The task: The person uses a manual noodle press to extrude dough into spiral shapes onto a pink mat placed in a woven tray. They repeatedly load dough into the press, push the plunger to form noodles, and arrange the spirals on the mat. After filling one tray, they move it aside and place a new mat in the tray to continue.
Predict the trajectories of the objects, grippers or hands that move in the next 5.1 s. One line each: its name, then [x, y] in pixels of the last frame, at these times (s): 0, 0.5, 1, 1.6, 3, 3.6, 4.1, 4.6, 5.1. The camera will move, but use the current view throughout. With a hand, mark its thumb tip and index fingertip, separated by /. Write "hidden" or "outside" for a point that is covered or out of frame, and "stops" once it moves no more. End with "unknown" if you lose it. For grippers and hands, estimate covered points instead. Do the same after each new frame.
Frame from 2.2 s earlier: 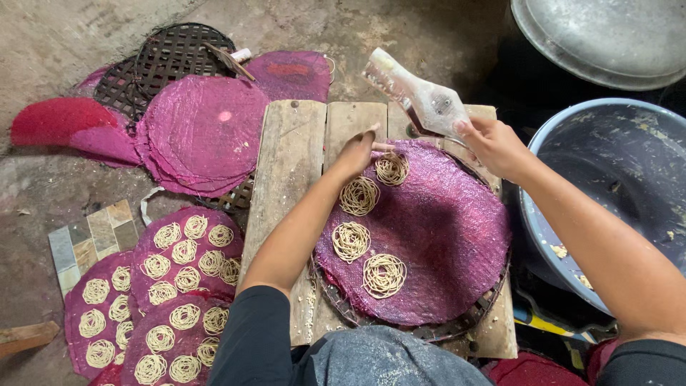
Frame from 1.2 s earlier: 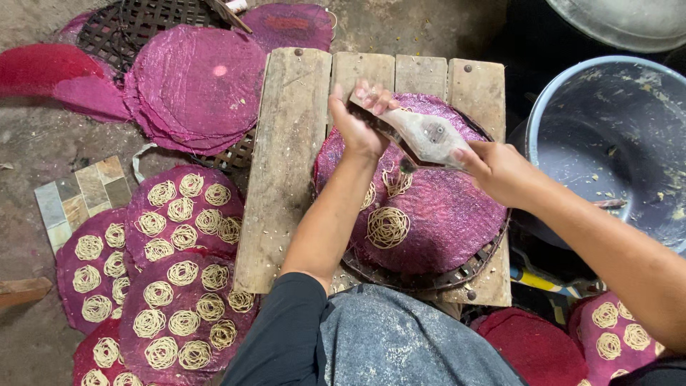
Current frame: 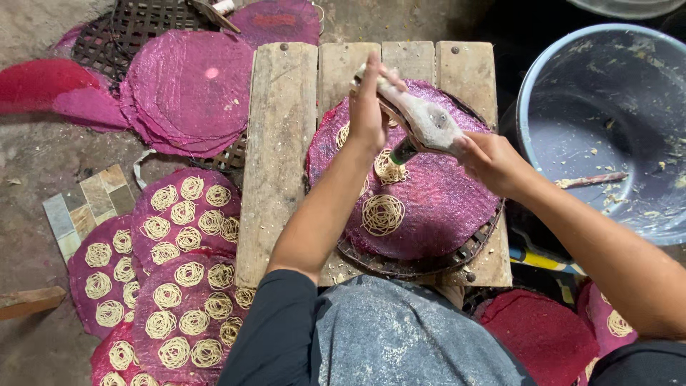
wooden noodle press: [427, 129] [476, 125] [458, 265] [429, 214] [264, 204] [379, 158] [314, 184] [277, 206] [341, 201]
small noodle spiral: [390, 167] [390, 167] [390, 167] [390, 167] [372, 175] [408, 199] [393, 208] hidden hidden
noodle spiral: [382, 214] [382, 214] [382, 214] [382, 214] [382, 214] [382, 214] [375, 223] [365, 227] [380, 211]
left hand: [369, 58]/[379, 71] [426, 152]/[414, 103] [447, 279]/[473, 254] [396, 234]/[423, 229] [286, 232]/[285, 224] [383, 180]/[373, 145] [327, 208]/[319, 191] [293, 236]/[276, 215] [355, 219]/[344, 195]
right hand: [459, 136]/[463, 164] [497, 156]/[480, 160] [506, 272]/[502, 240] [540, 188]/[550, 170] [368, 177]/[373, 165] [453, 179]/[447, 169] [394, 221]/[393, 200] [361, 228]/[369, 205] [381, 220]/[376, 206]

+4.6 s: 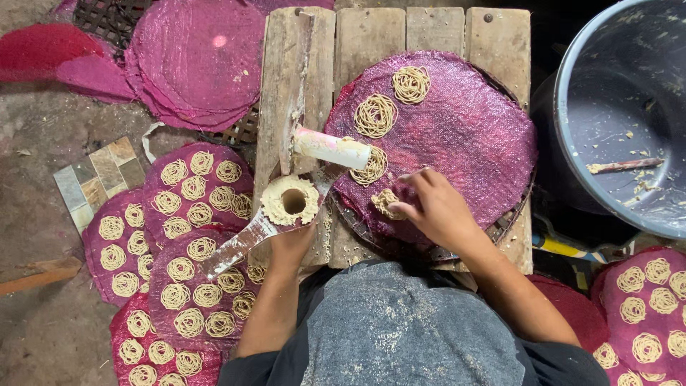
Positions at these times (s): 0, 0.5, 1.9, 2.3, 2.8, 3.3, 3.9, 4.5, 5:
wooden noodle press: [300, 182] [372, 182] [561, 156] [515, 162] [590, 136] [637, 146] [573, 116] [529, 125] [513, 113]
blue plastic basin: [630, 116] [630, 116] outside outside outside outside outside stops
wooden dough spatula: [625, 165] [625, 165] [625, 165] [604, 200] [573, 219] [546, 199] [596, 213] [568, 227] [621, 218]
noodle spiral: [388, 204] [407, 194] hidden hidden hidden hidden hidden hidden hidden
lump of dough: hidden hidden hidden hidden [603, 213] [613, 201] [627, 185] [594, 197] [641, 173]
left hand: [317, 214]/[298, 191] [386, 201]/[376, 176] [554, 188]/[548, 178] [512, 192]/[503, 182] [582, 170]/[583, 134] [628, 169]/[628, 137] [566, 144]/[557, 125] [529, 150]/[523, 136] [512, 142]/[505, 109]
right hand: [391, 210]/[400, 186] [419, 206]/[414, 191] [558, 242]/[579, 228] [633, 221]/[676, 204] [609, 248]/[606, 244] [575, 222]/[576, 209] [638, 254]/[623, 241] [592, 276]/[605, 271] outside/[673, 261]

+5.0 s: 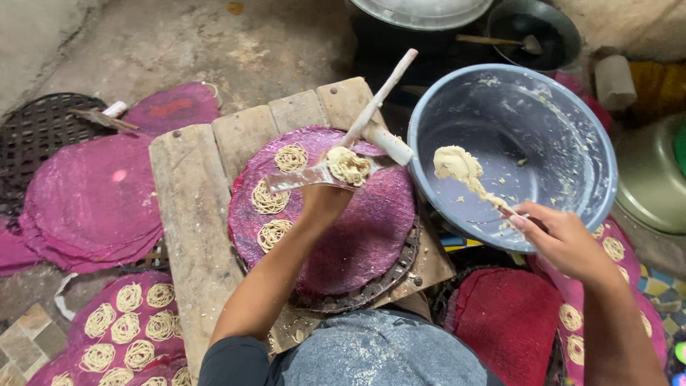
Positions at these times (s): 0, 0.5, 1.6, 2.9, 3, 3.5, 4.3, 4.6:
wooden noodle press: [354, 155] [327, 196] [291, 198] [286, 197] [288, 195] [331, 127] [487, 111] [455, 110]
wooden dough spatula: [488, 196] [363, 200] [310, 213] [292, 215] [291, 217] [363, 179] [510, 160] [530, 175]
lump of dough: [456, 164] [328, 207] [272, 215] [275, 212] [271, 214] [340, 151] [500, 131] [506, 147]
left hand: [363, 176]/[348, 155] [334, 221]/[321, 186] [298, 220]/[297, 207] [299, 215]/[291, 189] [295, 214]/[288, 193] [332, 136]/[312, 93] [468, 126]/[495, 71] [446, 137]/[448, 68]
right hand: [515, 220]/[508, 217] [388, 205]/[385, 191] [351, 211]/[340, 188] [313, 213]/[311, 206] [317, 213]/[312, 202] [376, 209]/[370, 185] [523, 188]/[505, 181] [554, 200]/[528, 195]

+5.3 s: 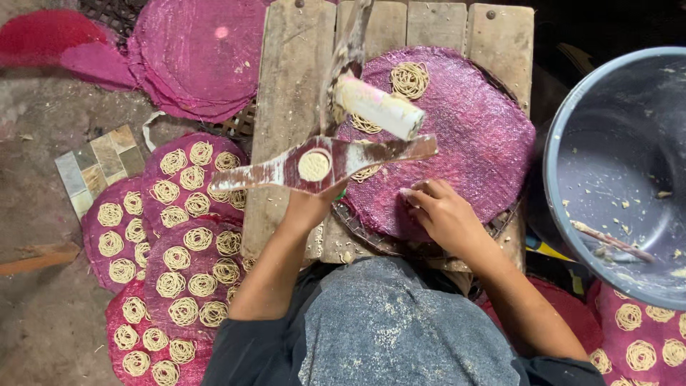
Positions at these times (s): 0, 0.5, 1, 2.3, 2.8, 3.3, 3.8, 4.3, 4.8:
wooden noodle press: [327, 145] [334, 162] [360, 164] [413, 175] [452, 143] [423, 162] [429, 158] [433, 149] [453, 146]
left hand: [345, 178]/[339, 162] [340, 185]/[315, 145] [368, 193]/[356, 155] [349, 190]/[334, 143] [308, 111]/[313, 92] [334, 91]/[366, 68] [330, 82]/[344, 79] [337, 71]/[357, 71] [378, 133]/[389, 131]
right hand: [413, 210]/[408, 191] [387, 205]/[382, 188] [426, 199]/[400, 160] [453, 257]/[410, 214] [487, 206]/[460, 183] [492, 176]/[460, 204] [475, 180]/[473, 211] [485, 175]/[481, 193] [493, 177]/[475, 185]

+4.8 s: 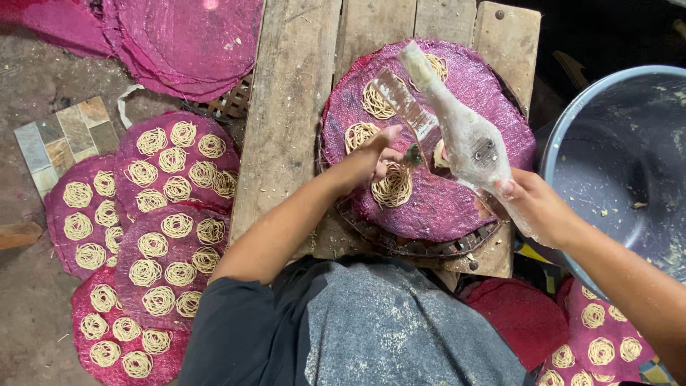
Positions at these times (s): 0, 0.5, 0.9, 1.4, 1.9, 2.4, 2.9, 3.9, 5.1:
wooden noodle press: [463, 148] [458, 153] [450, 102] [457, 97] [477, 88] [494, 91] [499, 75] [530, 60] [489, 175]
left hand: [390, 130]/[398, 128] [357, 45]/[426, 28] outside/[383, 16] [360, 2]/[387, 16] [406, 41]/[433, 64] [409, 16]/[442, 16] outside [469, 31]/[481, 67] [399, 88]/[416, 117]
right hand: [503, 183]/[479, 189] [517, 163]/[471, 179] [489, 118]/[482, 164] [497, 114]/[486, 155] [509, 111]/[491, 115] [543, 108]/[504, 144] [535, 87]/[519, 131] [565, 81]/[538, 96] [523, 195]/[518, 194]

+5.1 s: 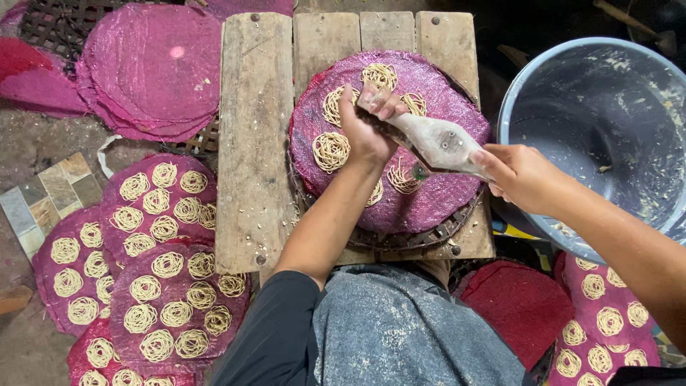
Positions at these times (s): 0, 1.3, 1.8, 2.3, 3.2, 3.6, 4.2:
wooden noodle press: [439, 145] [475, 117] [504, 158] hidden hidden [395, 145] [581, 179]
left hand: [344, 81]/[364, 104] [393, 161]/[389, 119] [318, 189]/[299, 190] [269, 127]/[255, 124] unknown
right hand: [473, 156]/[473, 161] [509, 143]/[487, 142] [517, 187]/[480, 166] unknown

